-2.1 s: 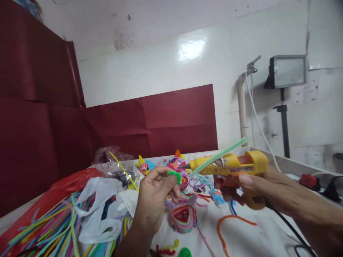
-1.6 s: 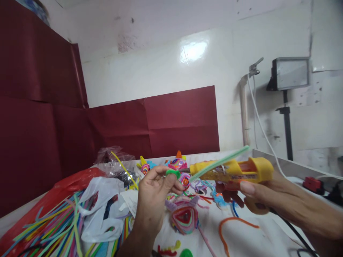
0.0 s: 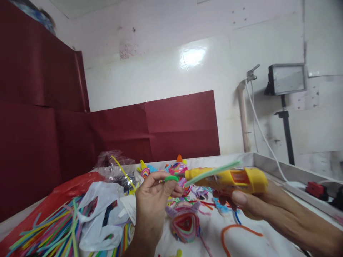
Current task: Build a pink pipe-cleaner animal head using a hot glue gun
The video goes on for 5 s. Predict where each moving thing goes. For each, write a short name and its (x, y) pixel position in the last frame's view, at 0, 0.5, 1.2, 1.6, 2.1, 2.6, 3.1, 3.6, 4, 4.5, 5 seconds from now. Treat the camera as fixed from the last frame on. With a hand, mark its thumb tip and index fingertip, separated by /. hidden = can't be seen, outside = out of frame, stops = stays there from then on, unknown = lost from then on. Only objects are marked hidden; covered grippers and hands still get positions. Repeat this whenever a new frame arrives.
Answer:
yellow hot glue gun: (230, 180) (230, 183) (231, 183) (230, 183) (231, 183) (230, 183) (233, 182) (238, 181) (232, 154) (238, 180) (248, 197)
green pipe-cleaner coil: (171, 179) (169, 178) (169, 177) (169, 178) (170, 178) (171, 178) (171, 178) (170, 178) (171, 177) (176, 176) (184, 182)
left hand: (177, 179)/(170, 178) (173, 178)/(168, 177) (173, 178)/(168, 178) (173, 178)/(168, 177) (174, 178)/(168, 177) (175, 178)/(169, 178) (174, 178)/(169, 178) (174, 178)/(169, 177) (176, 177)/(169, 177) (182, 177)/(173, 174) (190, 183)/(182, 181)
right hand: (226, 194)/(209, 193) (224, 199)/(198, 176) (228, 202)/(207, 175) (225, 201)/(204, 179) (229, 202)/(211, 179) (228, 202)/(210, 179) (226, 199)/(202, 178) (231, 199)/(205, 180) (228, 171)/(224, 161) (240, 186)/(240, 180) (245, 191)/(245, 186)

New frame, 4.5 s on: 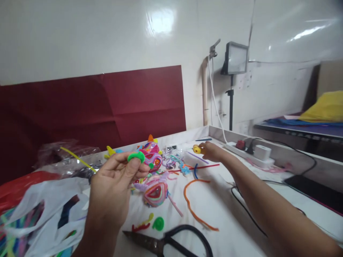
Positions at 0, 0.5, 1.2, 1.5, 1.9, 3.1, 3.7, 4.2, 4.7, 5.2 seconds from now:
yellow hot glue gun: (197, 149) (203, 161) (211, 164) stops
green pipe-cleaner coil: (136, 157) (145, 161) (157, 162) (160, 162) (163, 162) (162, 165) (158, 168) (157, 171) (165, 173) (163, 173)
left hand: (143, 157)/(135, 155) (153, 161)/(145, 160) (162, 165)/(155, 165) (163, 166)/(156, 166) (165, 166)/(158, 167) (164, 171)/(157, 170) (165, 170)/(157, 170) (165, 171)/(155, 173) (164, 171)/(158, 172) (163, 168)/(159, 173)
right hand: (198, 153)/(198, 149) (201, 157)/(201, 153) (163, 162)/(164, 171) (162, 164)/(164, 171) (163, 166)/(166, 172) (169, 170)/(167, 180) (161, 176)/(163, 176) (161, 173)/(162, 178) (166, 172)/(168, 178) (165, 171)/(166, 176)

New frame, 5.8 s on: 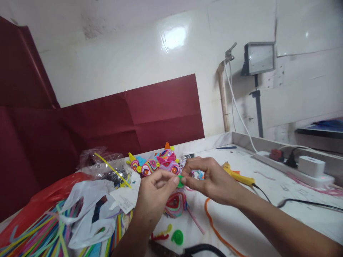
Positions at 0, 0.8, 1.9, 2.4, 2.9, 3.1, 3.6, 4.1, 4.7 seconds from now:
green pipe-cleaner coil: (180, 181) (178, 178) (198, 186) (199, 195) (195, 196) stops
green pipe-cleaner coil: (178, 237) (178, 237) (178, 237) (178, 237) (178, 237) (176, 237) (174, 206) (180, 177) (179, 175)
left hand: (180, 178)/(178, 182) (178, 176)/(176, 179) (169, 165)/(172, 171) (166, 167)/(170, 171) (168, 171)/(170, 175) (169, 172)/(171, 175) (169, 170)/(170, 173) (179, 175)/(178, 176) (179, 175)/(178, 180)
right hand: (185, 179)/(186, 185) (181, 179)/(181, 180) (204, 186)/(205, 188) (201, 193)/(200, 189) unknown

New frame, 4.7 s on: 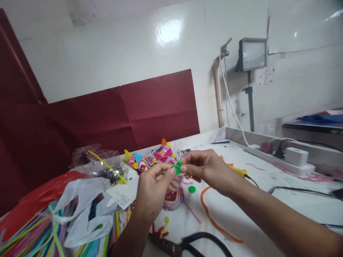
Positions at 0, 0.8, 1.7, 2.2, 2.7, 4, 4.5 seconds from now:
left hand: (177, 168)/(176, 173) (176, 171)/(178, 174) (172, 171)/(176, 181) (175, 173)/(178, 178) (176, 170)/(179, 169) (172, 170)/(179, 176) (176, 171)/(179, 173)
right hand: (178, 172)/(180, 169) (178, 172)/(179, 174) (179, 171)/(181, 178) (187, 174)/(190, 184) (182, 170)/(181, 178) (181, 168)/(180, 176) (184, 170)/(186, 180)

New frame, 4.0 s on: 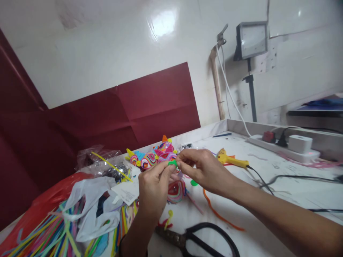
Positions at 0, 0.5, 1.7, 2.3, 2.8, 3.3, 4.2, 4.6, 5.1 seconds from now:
yellow hot glue gun: (231, 161) (231, 161) (231, 161) (220, 157) (217, 145) (213, 115) (198, 139) (197, 141) (196, 141)
green pipe-cleaner coil: (173, 163) (176, 165) (141, 154) (159, 157) (162, 159) (158, 159) (154, 159) stops
purple pipe cleaner: hidden hidden (208, 152) (208, 152) (205, 142) (175, 94) (156, 127) (155, 132) (151, 141)
left hand: (171, 165)/(178, 170) (174, 166)/(177, 168) (146, 154)/(147, 158) (163, 157)/(163, 160) (164, 159)/(166, 162) (160, 160)/(161, 159) (155, 160)/(155, 157) (151, 161)/(153, 156) (150, 163)/(152, 157)
right hand: (179, 163)/(179, 170) (181, 164)/(184, 174) outside/(188, 249) (220, 156)/(221, 151) (225, 149)/(218, 144) (204, 130)/(213, 136) (204, 152)/(196, 159) (205, 156)/(198, 159) (205, 160)/(203, 164)

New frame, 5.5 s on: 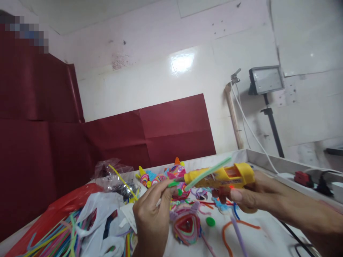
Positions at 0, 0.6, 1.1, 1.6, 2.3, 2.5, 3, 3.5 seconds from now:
yellow hot glue gun: (223, 177) (221, 182) (219, 183) (219, 185) (220, 185) (219, 186) (214, 189) (214, 171)
right hand: (226, 197)/(215, 200) (222, 199)/(204, 179) (225, 201)/(206, 185) (225, 202)/(216, 201) (226, 204)/(218, 201) (226, 202)/(218, 202) (225, 204)/(211, 196) (218, 182)/(212, 177)

